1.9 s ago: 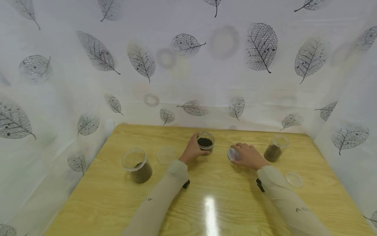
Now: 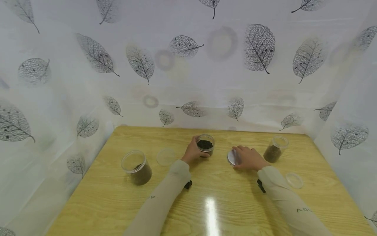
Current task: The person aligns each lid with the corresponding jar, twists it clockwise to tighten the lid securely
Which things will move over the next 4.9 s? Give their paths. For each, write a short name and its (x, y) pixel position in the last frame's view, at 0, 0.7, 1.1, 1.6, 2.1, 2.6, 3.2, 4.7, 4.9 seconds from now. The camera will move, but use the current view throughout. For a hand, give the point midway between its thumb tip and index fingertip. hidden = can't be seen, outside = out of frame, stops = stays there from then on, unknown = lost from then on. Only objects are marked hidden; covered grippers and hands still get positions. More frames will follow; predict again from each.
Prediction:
short clear jar of dark tea leaves: (205, 145) (205, 145) (205, 145) (207, 147) (210, 157) (212, 171) (214, 180) stops
round silver metal lid: (236, 157) (236, 157) (235, 157) (235, 158) (237, 162) (240, 168) (238, 173) (222, 179) (221, 179)
left hand: (204, 145) (205, 145) (205, 145) (208, 148) (211, 158) (213, 173) (214, 182) stops
right hand: (233, 157) (234, 157) (234, 157) (234, 159) (235, 162) (239, 167) (236, 173) (220, 180) (220, 180)

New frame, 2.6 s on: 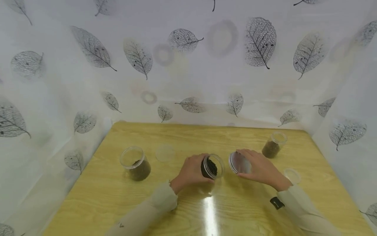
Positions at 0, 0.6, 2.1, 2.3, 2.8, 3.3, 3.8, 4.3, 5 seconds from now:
short clear jar of dark tea leaves: (211, 167) (213, 175) (210, 176) stops
round silver metal lid: (239, 163) (237, 169) (221, 175) (220, 175) (219, 175) stops
left hand: (212, 169) (213, 178) stops
right hand: (238, 163) (235, 169) (219, 175) (219, 176) (217, 177) (216, 177) (217, 179) stops

